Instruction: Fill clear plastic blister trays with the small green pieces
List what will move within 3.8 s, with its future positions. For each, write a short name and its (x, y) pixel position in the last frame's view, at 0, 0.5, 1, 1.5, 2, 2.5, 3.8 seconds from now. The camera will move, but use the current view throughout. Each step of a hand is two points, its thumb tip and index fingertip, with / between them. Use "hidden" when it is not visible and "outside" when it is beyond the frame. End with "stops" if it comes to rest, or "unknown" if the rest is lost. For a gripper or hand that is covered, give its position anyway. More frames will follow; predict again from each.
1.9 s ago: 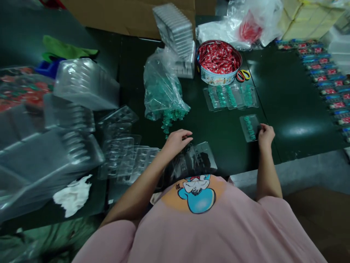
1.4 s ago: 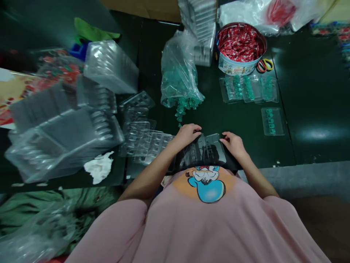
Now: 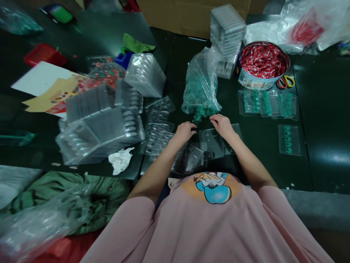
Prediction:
small green piece: hidden (204, 126) (210, 128) (212, 126) (214, 127) (216, 132) (222, 129)
left hand: (194, 132)/(196, 129) (205, 127)/(202, 126) (210, 128)/(210, 124) (212, 127)/(212, 124) (214, 130)/(214, 124) (216, 134)/(215, 131) (222, 125)/(217, 127)
right hand: (212, 121)/(208, 120) (207, 127)/(204, 126) (212, 127)/(211, 127) (214, 127)/(212, 127) (216, 128)/(214, 128) (218, 133)/(218, 134) (227, 127)/(232, 128)

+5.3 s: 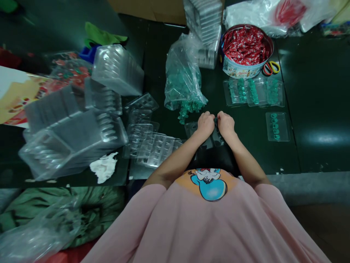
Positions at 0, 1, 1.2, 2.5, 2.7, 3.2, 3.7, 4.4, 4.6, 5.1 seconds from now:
small green piece: hidden (217, 120) (218, 119) (208, 122) (208, 121) (210, 123) (210, 124) (215, 121) (214, 121) (215, 124)
left hand: (212, 119)/(215, 121) (181, 125)/(185, 121) (181, 125)/(184, 123) (205, 123)/(205, 124) (207, 124)/(207, 123) (210, 126)/(208, 125) (210, 126)/(207, 125) (213, 123)/(209, 122) (213, 123)/(211, 121) (216, 125)/(212, 124)
right hand: (220, 117)/(217, 118) (214, 123)/(214, 119) (215, 121)/(214, 117) (210, 121)/(208, 118) (209, 122)/(208, 119) (212, 121)/(209, 120) (210, 126)/(211, 125) (218, 121)/(224, 120) stops

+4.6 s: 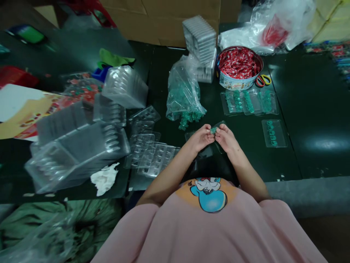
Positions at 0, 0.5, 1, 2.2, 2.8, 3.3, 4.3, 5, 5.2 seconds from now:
small green piece: hidden hidden hidden hidden hidden (179, 128) (213, 138) (222, 129) (222, 130)
left hand: (212, 132)/(210, 130) (215, 134)/(211, 132) (216, 129)/(212, 127) (218, 135)/(221, 134) (204, 133)/(204, 133) (177, 131)/(182, 129) (214, 142)/(210, 139) (223, 134)/(223, 129) (222, 133)/(223, 129)
right hand: (216, 130)/(222, 129) (216, 132)/(222, 131) (219, 129)/(226, 128) (224, 130)/(219, 131) (218, 134)/(216, 133) (220, 133)/(221, 129) (214, 137)/(215, 139) (222, 129)/(227, 130) (224, 129)/(227, 129)

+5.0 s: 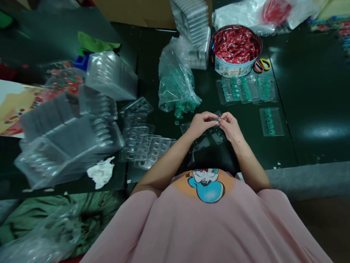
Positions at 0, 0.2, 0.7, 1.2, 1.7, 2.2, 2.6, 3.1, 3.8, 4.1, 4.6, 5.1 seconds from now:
small green piece: (217, 119) (217, 120) (219, 127) (219, 126) (218, 125) (218, 126) (218, 125) (217, 126) (216, 127) (216, 128) (216, 126) (217, 125)
left hand: (219, 124)/(218, 119) (217, 123)/(218, 119) (219, 129)/(220, 126) (218, 129)/(220, 126) (217, 128)/(219, 125) (216, 129)/(220, 128) (216, 129)/(219, 127) (215, 128)/(219, 124) (215, 130)/(214, 125) (214, 129)/(212, 124) (212, 129)/(214, 125) (211, 127)/(216, 127)
right hand: (217, 119)/(222, 120) (219, 118)/(223, 119) (223, 122)/(225, 122) (224, 123)/(224, 124) (221, 125)/(219, 125) (220, 126)/(219, 125) (221, 126)/(218, 126) (220, 126)/(218, 125) (218, 127)/(219, 123) (218, 129)/(222, 125) (221, 126)/(222, 124) (222, 125)/(218, 123)

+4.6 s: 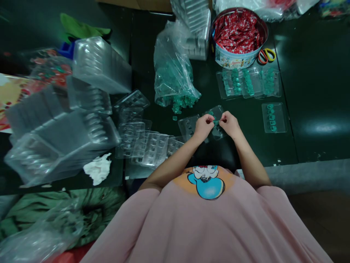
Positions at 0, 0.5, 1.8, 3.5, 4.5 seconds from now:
clear blister tray: (217, 122) (216, 120) (229, 121) (225, 119) (223, 120)
clear blister tray: (190, 129) (190, 129) (197, 127) stops
left hand: (212, 125)/(214, 121) (211, 123)/(216, 123) (210, 142)/(211, 143) (226, 127)/(228, 129) (186, 113)/(183, 112)
right hand: (221, 122)/(222, 120) (222, 121)/(218, 119) (225, 121)/(228, 118) (236, 121)/(236, 120) (211, 120)/(209, 120)

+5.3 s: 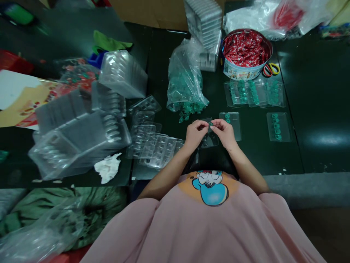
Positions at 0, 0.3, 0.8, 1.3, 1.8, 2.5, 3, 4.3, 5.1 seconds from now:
clear blister tray: (230, 126) (230, 126) (230, 126) (230, 126) (230, 126) (231, 125) (231, 125) (258, 122) (258, 122)
small green piece: (211, 124) (211, 126) (212, 130) (226, 121) (229, 131) (229, 136) (227, 135) hidden hidden
left hand: (208, 128)/(208, 127) (211, 128)/(208, 128) (213, 128)/(209, 130) (225, 122)/(222, 119) (225, 131)/(229, 131) (224, 135)/(227, 137) (223, 135)/(227, 135) (184, 130)/(186, 127) (204, 133)/(202, 128)
right hand: (211, 127)/(211, 123) (210, 129)/(210, 125) (213, 129)/(212, 128) (229, 122)/(230, 124) (234, 132)/(231, 133) (233, 136)/(231, 137) (228, 138)/(225, 135) (220, 130)/(218, 126) (210, 129)/(207, 127)

